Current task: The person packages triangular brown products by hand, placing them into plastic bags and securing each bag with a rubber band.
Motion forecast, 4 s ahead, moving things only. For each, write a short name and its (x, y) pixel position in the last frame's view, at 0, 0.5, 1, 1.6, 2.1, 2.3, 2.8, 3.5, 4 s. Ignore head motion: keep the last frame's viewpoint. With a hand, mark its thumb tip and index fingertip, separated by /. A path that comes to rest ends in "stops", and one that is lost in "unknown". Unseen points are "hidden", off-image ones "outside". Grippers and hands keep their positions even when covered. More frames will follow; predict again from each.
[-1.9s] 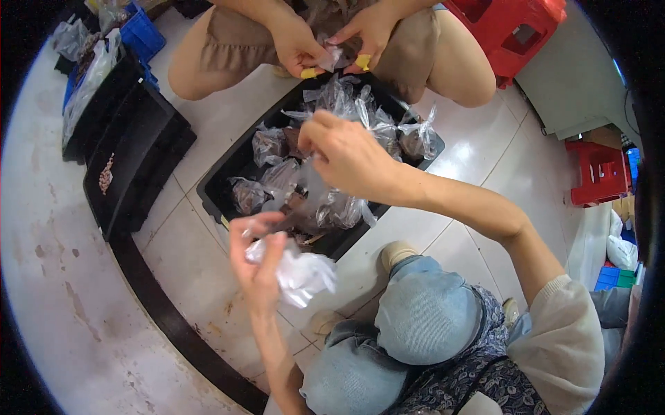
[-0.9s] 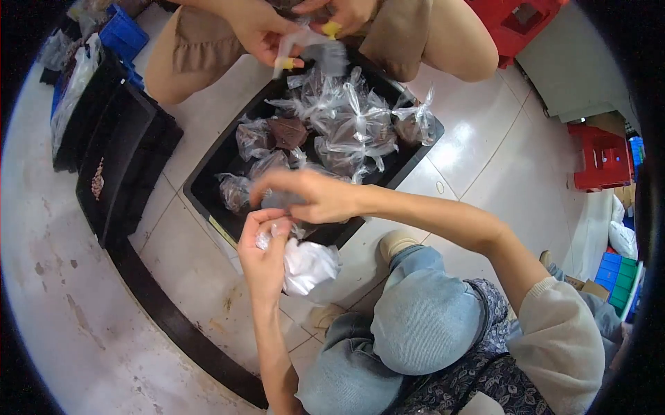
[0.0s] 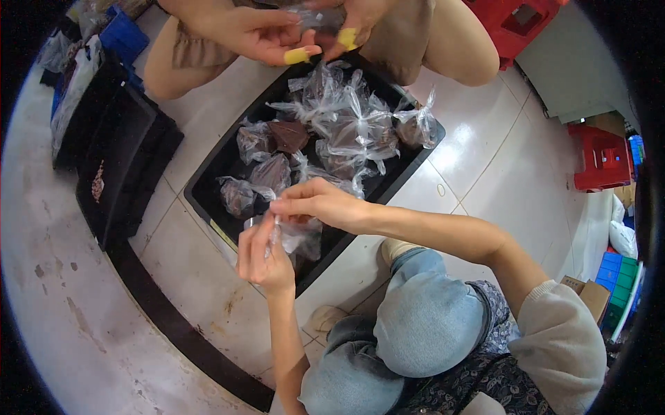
clear bag with brown product inside: (296, 226) (289, 207) (276, 234) (276, 234) hidden hidden hidden hidden hidden
bundle of empty plastic bags: (299, 245) (299, 267) (227, 277) (257, 185) (290, 219) (277, 261) (246, 298) (281, 312) (276, 298)
clear plastic bag: hidden hidden hidden hidden hidden (274, 216) (270, 216) (280, 252) (257, 234)
left hand: (270, 223)/(265, 215) (270, 224)/(275, 218) (207, 273)/(221, 240) (209, 279)/(205, 265) (256, 238)/(265, 239) (272, 242)/(269, 249) (202, 275)/(219, 256) (284, 257)/(270, 250) (276, 249)/(270, 261)
right hand: (277, 209)/(280, 225) (313, 139)/(321, 141) (275, 274)/(272, 254) (294, 179)/(287, 187) (317, 202)/(321, 201) (300, 209)/(306, 178) (291, 207)/(297, 211) (286, 255)/(296, 246) (284, 247)/(290, 233)

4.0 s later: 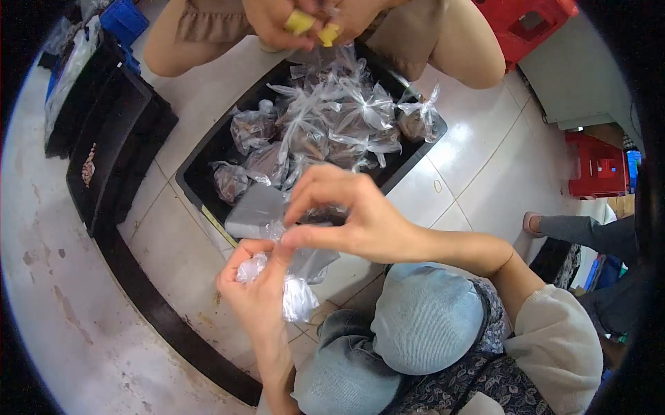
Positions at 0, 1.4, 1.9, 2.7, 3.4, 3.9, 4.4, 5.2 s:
bundle of empty plastic bags: (288, 294) (235, 325) (284, 279) (316, 246) (312, 208) (338, 37) stops
clear plastic bag: (265, 218) (255, 242) (281, 218) (304, 197) (319, 189) (331, 184) (318, 185) (301, 191)
triangular brown product: hidden (254, 211) (291, 233) (304, 199) (317, 187) (327, 178) (319, 180) (305, 194)
left hand: (285, 236)/(278, 250) (233, 271)/(246, 269) (259, 234)/(278, 217) (293, 174)/(282, 184) (293, 180)/(298, 182) (295, 174)/(296, 162) (289, 198)/(270, 181) (244, 225)/(239, 230)
right hand: (297, 233)/(304, 217) (248, 204)/(244, 197) (299, 205)/(292, 179) (314, 185)/(326, 176) (348, 140)/(341, 132) (340, 142)/(340, 146) (341, 144)/(341, 137) (360, 128)/(356, 122)

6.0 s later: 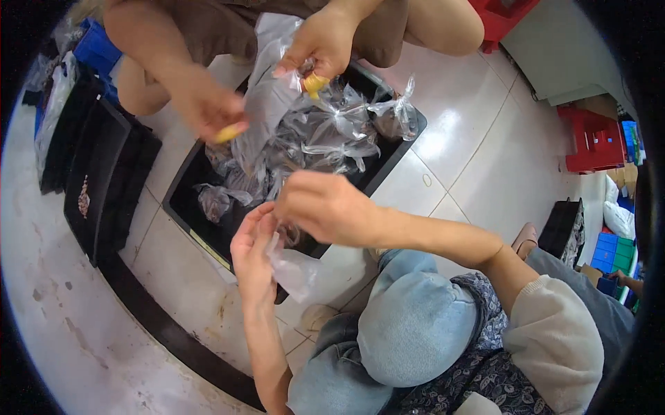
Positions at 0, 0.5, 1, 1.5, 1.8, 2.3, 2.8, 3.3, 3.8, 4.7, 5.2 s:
clear plastic bag: (288, 230) (281, 234) (284, 235) (216, 190) stops
triangular brown product: (289, 233) (285, 245) (288, 238) (215, 192) stops
clear plastic bag: (295, 273) (253, 253) (226, 272) (205, 287) (199, 301) (224, 285) (238, 255) (227, 261) (195, 311) (227, 239) (270, 215)
triangular brown product: (255, 278) (255, 278) (255, 278) (255, 278) hidden hidden hidden hidden (255, 290) (242, 242) (267, 217)
left hand: (272, 217)/(274, 207) (257, 238)/(247, 229) (257, 248)/(252, 240) (168, 254)/(172, 244) (181, 311)/(169, 269) (184, 311)/(188, 285) (242, 265)/(239, 262) (213, 277)/(220, 264) (178, 325)/(185, 313) (207, 258)/(209, 233) (235, 239)/(229, 231)
right hand: (294, 216)/(286, 207) (270, 238)/(271, 228) (267, 216)/(273, 210) (205, 178)/(216, 171) (218, 303)/(216, 275) (230, 256)/(231, 256) (247, 242)/(251, 226) (239, 245)/(246, 251) (259, 283)/(238, 285) (263, 230)/(266, 237) (316, 182)/(311, 171)

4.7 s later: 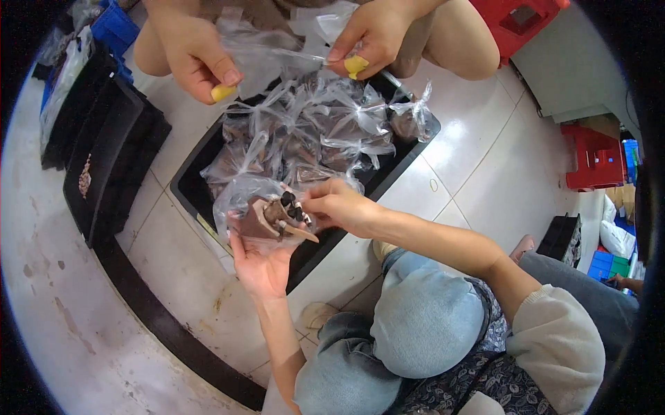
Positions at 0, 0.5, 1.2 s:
clear plastic bag: (255, 211) (305, 187) (370, 193)
triangular brown product: (267, 218) (298, 192) (355, 204)
left hand: (229, 230)/(234, 204) (265, 210)/(259, 201) (408, 209)/(346, 140)
right hand: (296, 203)/(297, 211) (353, 160)/(350, 149) (382, 164)/(372, 140)

